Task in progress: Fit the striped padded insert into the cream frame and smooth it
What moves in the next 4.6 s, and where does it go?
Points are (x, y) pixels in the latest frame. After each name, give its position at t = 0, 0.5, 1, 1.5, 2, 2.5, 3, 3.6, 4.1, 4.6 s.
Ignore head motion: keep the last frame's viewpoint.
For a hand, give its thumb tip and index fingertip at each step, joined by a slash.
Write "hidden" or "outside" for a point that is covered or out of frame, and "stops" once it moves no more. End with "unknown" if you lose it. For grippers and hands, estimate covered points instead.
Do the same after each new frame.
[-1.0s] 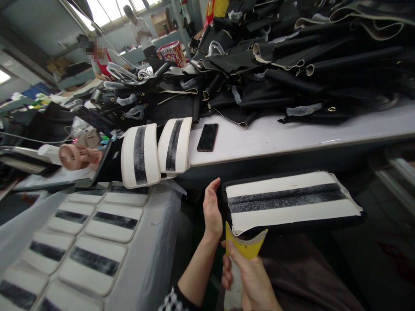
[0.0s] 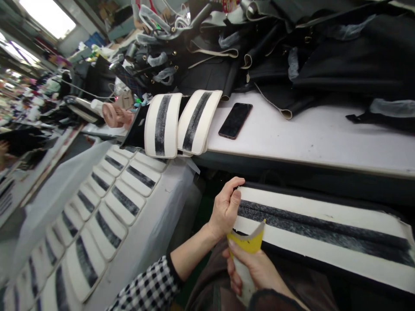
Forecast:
yellow scraper with taped handle: (245, 253) (248, 252) (279, 267) (356, 147) (344, 145) stops
black padded panel with cream striped backing: (318, 233) (319, 238) (316, 259) (304, 236) (298, 229) (300, 230) (307, 231) (301, 233) (299, 231) (293, 230)
left hand: (237, 191)/(245, 183) (252, 195)/(249, 185) (221, 191)/(226, 172) (242, 238)/(227, 188) (246, 219)/(236, 189) unknown
right hand: (232, 240)/(225, 254) (235, 243)/(228, 254) (267, 267)/(257, 288) (350, 155)/(360, 145) (414, 204)/(397, 175) outside/(390, 213) (381, 210)/(359, 201) outside/(387, 202) outside/(389, 207) outside/(398, 216)

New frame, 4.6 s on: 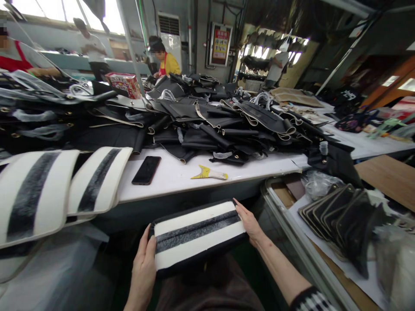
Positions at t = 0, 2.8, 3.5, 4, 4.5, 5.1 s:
black padded panel with cream striped backing: (198, 233) (225, 222) (205, 229) (199, 223) (204, 231) (198, 228)
left hand: (153, 234)/(151, 225) (118, 240)/(140, 225) (152, 226)/(151, 218) (151, 228)/(151, 220) (152, 227)/(151, 221) (157, 225)/(149, 224)

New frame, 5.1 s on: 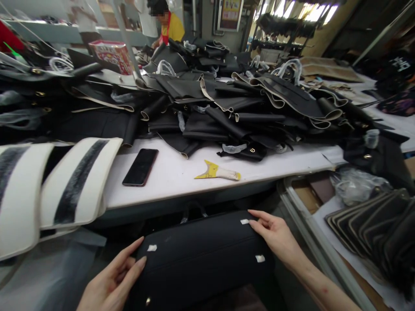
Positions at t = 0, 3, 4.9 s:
left hand: (145, 259)/(142, 242) (136, 292)/outside (139, 310)/(131, 299)
right hand: (251, 220)/(247, 213) (261, 252)/(262, 255) (266, 254)/(271, 261)

